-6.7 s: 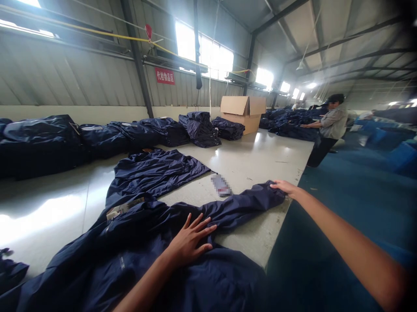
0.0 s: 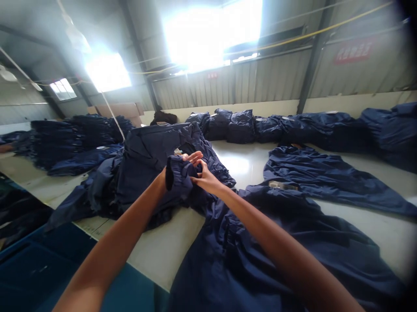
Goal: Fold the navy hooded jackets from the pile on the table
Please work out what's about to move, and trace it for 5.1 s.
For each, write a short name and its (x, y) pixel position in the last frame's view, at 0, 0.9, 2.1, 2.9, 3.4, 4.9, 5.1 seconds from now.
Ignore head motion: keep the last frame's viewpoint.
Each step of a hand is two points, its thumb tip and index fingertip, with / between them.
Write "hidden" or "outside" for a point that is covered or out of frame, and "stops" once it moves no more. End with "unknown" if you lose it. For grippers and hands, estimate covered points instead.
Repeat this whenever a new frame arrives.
navy hooded jacket: (274, 260) (272, 245) (274, 264) (264, 251) (265, 234) (267, 214) (267, 214)
navy hooded jacket: (323, 176) (323, 176) (323, 176) (323, 176) (323, 176) (367, 185) (375, 186)
left hand: (191, 154)/(194, 158) (153, 141)/(157, 141) (219, 205)/(225, 202) (241, 220)/(244, 208) (263, 238)/(267, 224) unknown
right hand: (187, 176)/(194, 161) (178, 173)/(186, 156) (385, 254)/(368, 238) (315, 271)/(307, 250) (283, 247)/(278, 227) outside (410, 211)/(397, 201)

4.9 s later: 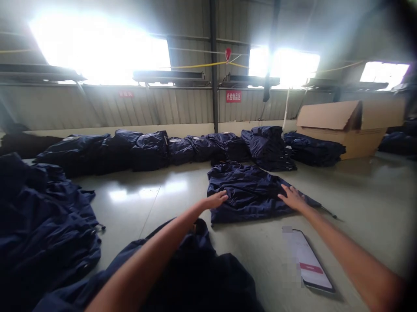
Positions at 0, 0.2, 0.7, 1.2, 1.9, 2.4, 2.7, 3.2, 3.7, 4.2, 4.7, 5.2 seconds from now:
navy hooded jacket: (173, 282) (173, 282) outside (174, 284) (166, 224) (168, 198) (168, 193) (162, 198) stops
navy hooded jacket: (36, 225) (36, 225) (36, 225) (36, 225) (36, 225) (36, 225) (36, 225) (36, 225) (36, 225) outside outside outside
right hand: (281, 191)/(282, 186) (270, 223)/(263, 213) outside (200, 235)/(199, 226) (178, 206)/(181, 197) (185, 206)/(192, 199) (184, 204)/(195, 199) (181, 217)/(186, 209) (77, 265)/(71, 243) outside outside outside

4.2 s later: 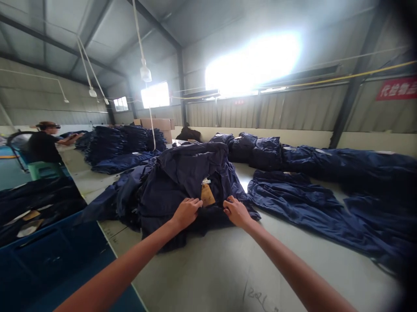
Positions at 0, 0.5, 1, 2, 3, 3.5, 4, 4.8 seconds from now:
navy hooded jacket: (189, 186) (193, 190) (191, 191) (260, 286) (255, 289) (261, 290) (273, 277) outside
left hand: (197, 210)/(202, 207) (190, 191)/(189, 174) (184, 189)/(189, 185) (320, 311)/(331, 297) (249, 243)/(248, 232) unknown
right hand: (226, 209)/(224, 208) (234, 181)/(237, 184) (230, 186)/(233, 186) outside outside (404, 278)/(389, 263) (348, 182)/(348, 172) outside

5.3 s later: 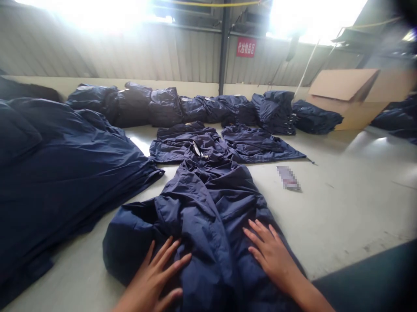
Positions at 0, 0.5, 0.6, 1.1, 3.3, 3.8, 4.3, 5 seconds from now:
navy hooded jacket: (212, 230) (207, 221) (206, 223) (212, 233) (207, 218) (202, 215) (205, 228) (205, 216)
left hand: (180, 284)/(191, 255) (192, 262)/(198, 241) (188, 268)/(190, 243) (173, 294)/(180, 269) (101, 197)/(97, 191) (155, 232)/(162, 216) (149, 254)/(157, 228) (177, 201)/(179, 189)
right hand: (251, 247)/(242, 230) (248, 213)/(242, 204) (244, 233)/(237, 218) (252, 244)/(245, 234) (223, 216)/(218, 208) (206, 225)/(203, 223) unknown

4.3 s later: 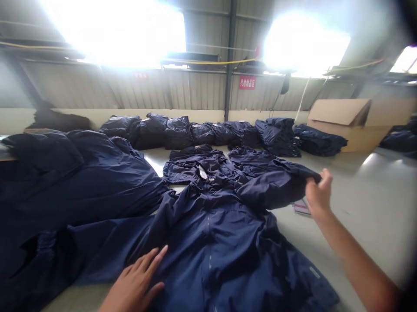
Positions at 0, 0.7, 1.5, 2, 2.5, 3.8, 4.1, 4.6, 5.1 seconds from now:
navy hooded jacket: (215, 251) (215, 238) (213, 224) (216, 239) (216, 245) stops
left hand: (159, 277)/(167, 248) (188, 220)/(189, 208) (208, 190)/(209, 180) (210, 186)/(213, 181) (212, 189)/(215, 187) (214, 184)/(216, 193) (216, 189)/(216, 193) stops

